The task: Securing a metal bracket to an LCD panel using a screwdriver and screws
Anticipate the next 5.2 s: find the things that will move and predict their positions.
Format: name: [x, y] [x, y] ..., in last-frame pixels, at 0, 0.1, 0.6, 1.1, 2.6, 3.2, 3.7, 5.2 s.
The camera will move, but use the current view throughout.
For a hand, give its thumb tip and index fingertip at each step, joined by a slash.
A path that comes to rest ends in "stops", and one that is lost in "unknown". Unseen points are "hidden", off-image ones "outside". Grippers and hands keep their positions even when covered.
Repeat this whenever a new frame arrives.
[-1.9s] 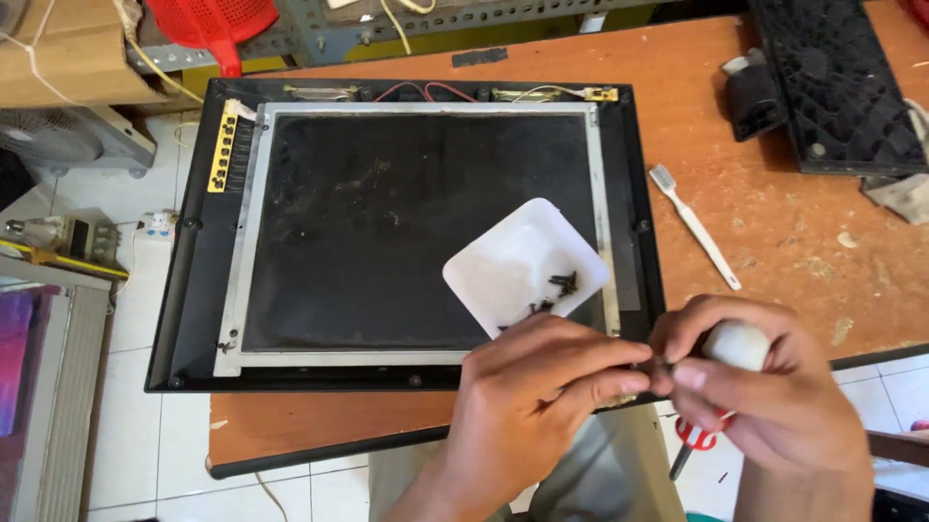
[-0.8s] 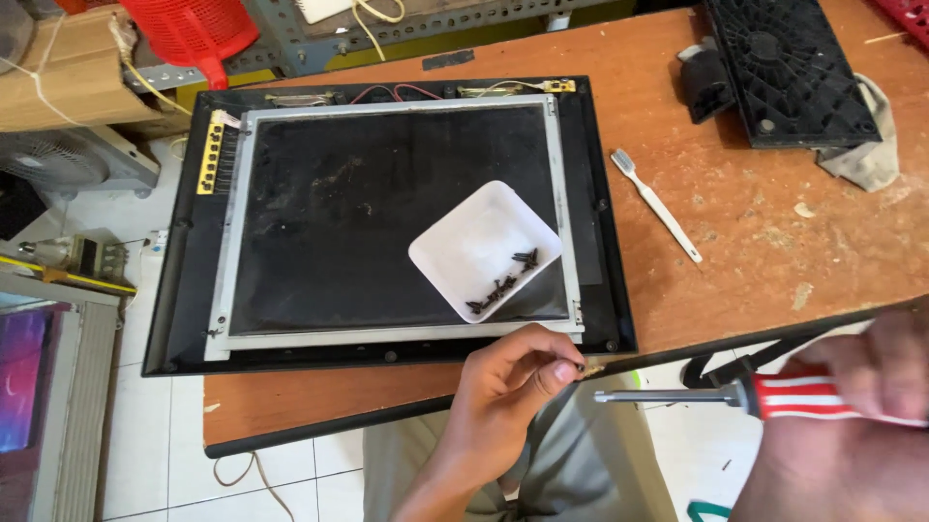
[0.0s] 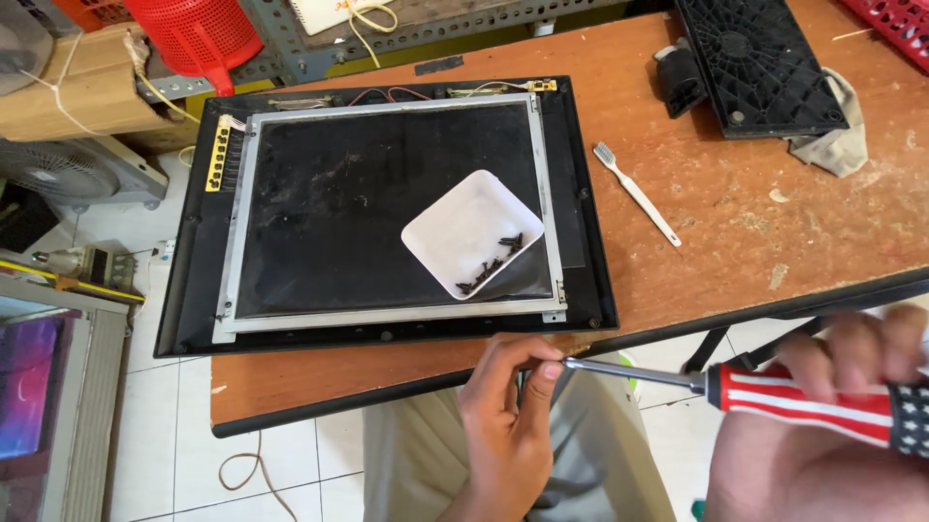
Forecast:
stars-and-stripes screwdriver: [769, 397] [766, 383] [751, 322] [756, 307] [750, 288] [745, 295] [730, 292] [721, 315]
small metal screw: [562, 362] [552, 356] [556, 334] [587, 321] [600, 302] [594, 300] [587, 292] [577, 305]
left hand: [546, 361]/[556, 361] [537, 355]/[548, 354] [542, 332]/[550, 333] [534, 314]/[554, 301] [523, 372]/[527, 320] [535, 382]/[538, 321] [539, 365]/[564, 322] [536, 374]/[566, 319]
right hand: outside/[919, 395] outside/[878, 349] [839, 306]/[794, 294] [845, 282]/[801, 283] [821, 265]/[777, 268] [808, 275]/[779, 278] [798, 271]/[777, 273] [788, 287]/[775, 287]

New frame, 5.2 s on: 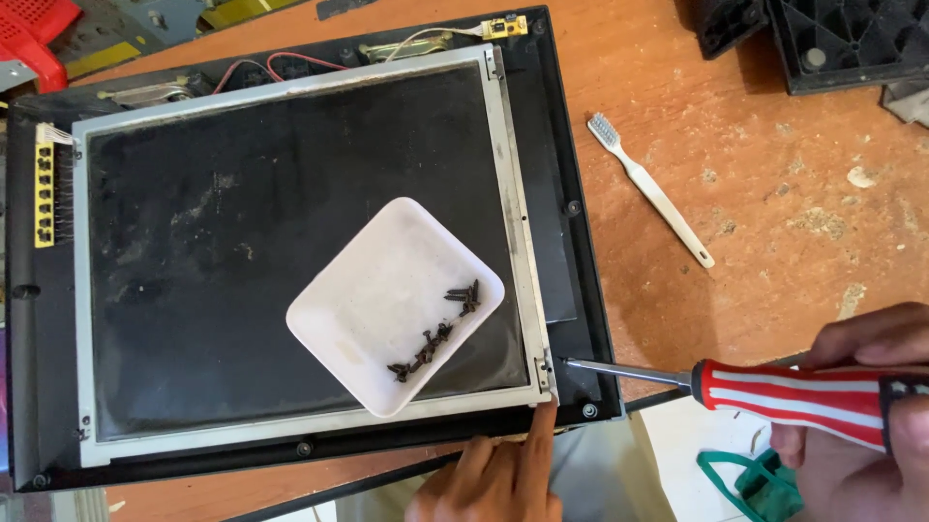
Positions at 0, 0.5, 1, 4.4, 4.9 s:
stars-and-stripes screwdriver: [769, 394] [757, 400] [738, 407] hidden hidden
left hand: [508, 476]/[547, 397] [522, 462]/[558, 396] [524, 470]/[556, 393] [552, 464]/[554, 406] [526, 459]/[566, 392]
right hand: [887, 378]/[857, 356] [887, 395]/[844, 370] [833, 421]/[817, 367] unknown

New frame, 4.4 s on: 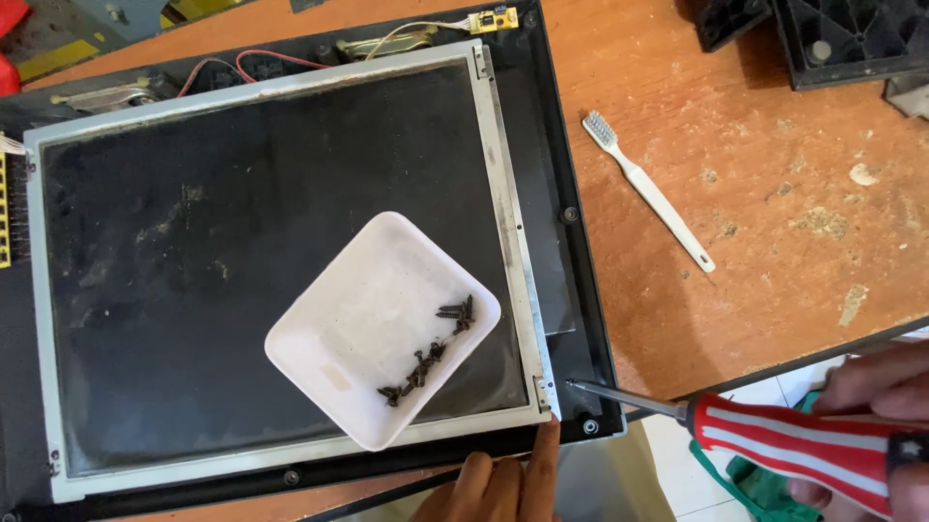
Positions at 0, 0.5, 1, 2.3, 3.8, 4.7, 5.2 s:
stars-and-stripes screwdriver: hidden hidden [752, 443] [706, 446] [663, 486] [625, 315] [619, 351]
small metal screw: hidden hidden [561, 391] [576, 419] hidden hidden hidden
left hand: [551, 483]/[551, 420] [524, 479]/[563, 407] [534, 459]/[564, 410] [527, 473]/[564, 404] [543, 473]/[560, 407] [556, 458]/[565, 393] [545, 472]/[549, 409]

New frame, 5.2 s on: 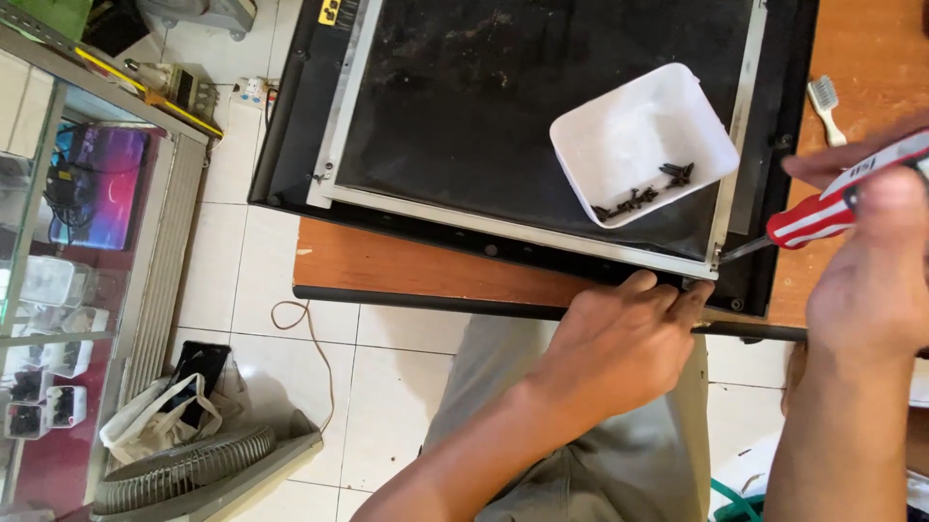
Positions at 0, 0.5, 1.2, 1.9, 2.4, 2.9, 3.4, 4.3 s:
stars-and-stripes screwdriver: [827, 215] [858, 201] [906, 231] outside outside outside [876, 230] [899, 237]
left hand: [677, 327]/[702, 281] [667, 329]/[699, 280] [668, 329]/[701, 278] [666, 324]/[701, 279] [660, 322]/[697, 281] [657, 320]/[694, 281] [658, 321]/[695, 280] [688, 314]/[698, 285]
right hand: [885, 181]/[878, 136] [928, 166]/[908, 122] [879, 222]/outside outside [925, 152]/outside outside [874, 198]/outside [905, 186]/outside

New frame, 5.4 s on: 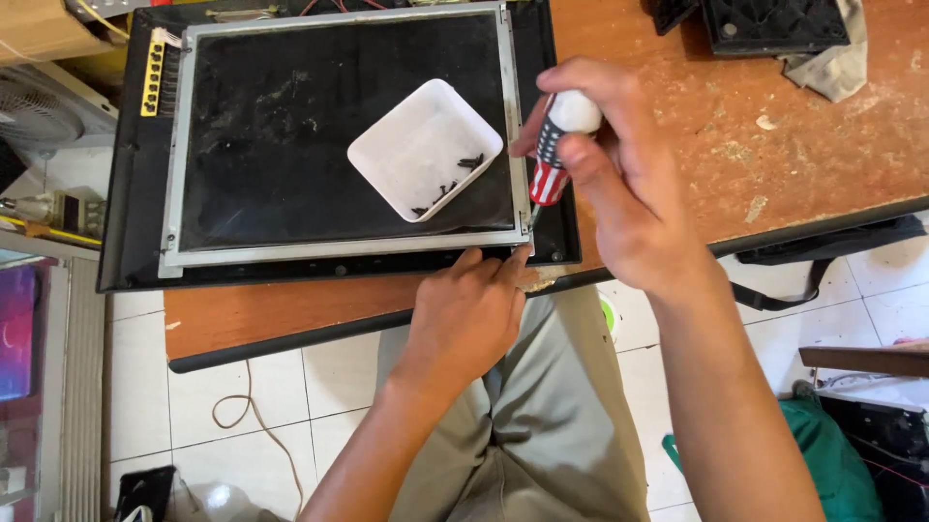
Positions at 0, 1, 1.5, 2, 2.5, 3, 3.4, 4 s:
stars-and-stripes screwdriver: [552, 162] [560, 145] [561, 156] [544, 157] [575, 144] [533, 164] [564, 151] [550, 157]
left hand: [510, 288]/[523, 246] [514, 288]/[523, 247] [509, 287]/[524, 246] [515, 288]/[525, 246] [512, 292]/[526, 252] [518, 290]/[524, 247] [516, 300]/[526, 249] [453, 319]/[486, 266]
right hand: [571, 143]/[548, 90] [564, 111]/[569, 51] [550, 83]/[592, 71] [517, 112]/[584, 85] [583, 75]/[614, 35] [523, 109]/[559, 78] [584, 103]/[589, 54] [554, 120]/[573, 86]

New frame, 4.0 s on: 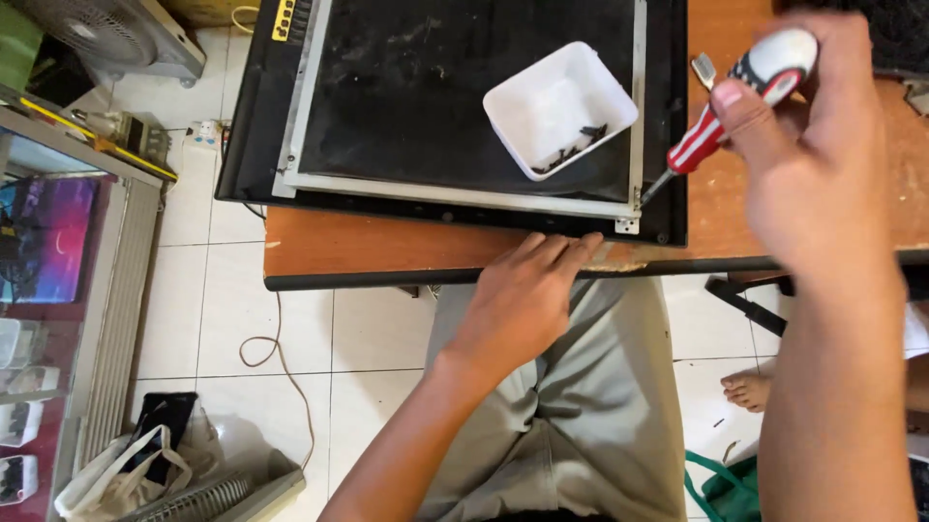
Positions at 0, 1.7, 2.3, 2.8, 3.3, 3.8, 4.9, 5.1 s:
stars-and-stripes screwdriver: [711, 128] [797, 326] [789, 373] [767, 340] [763, 288] [883, 155] outside outside
small metal screw: hidden [519, 324] [549, 314] [543, 292] [561, 250] [679, 117] outside outside
left hand: [549, 281]/[594, 234] [509, 328]/[483, 294] [541, 323]/[511, 298] [529, 301]/[511, 304] [547, 237]/[552, 252] [617, 76]/[634, 41] outside outside
right hand: [727, 90]/[763, 58] [878, 362]/[859, 352] outside/[924, 364] [857, 366]/[891, 312] [877, 308]/[880, 276] outside outside outside

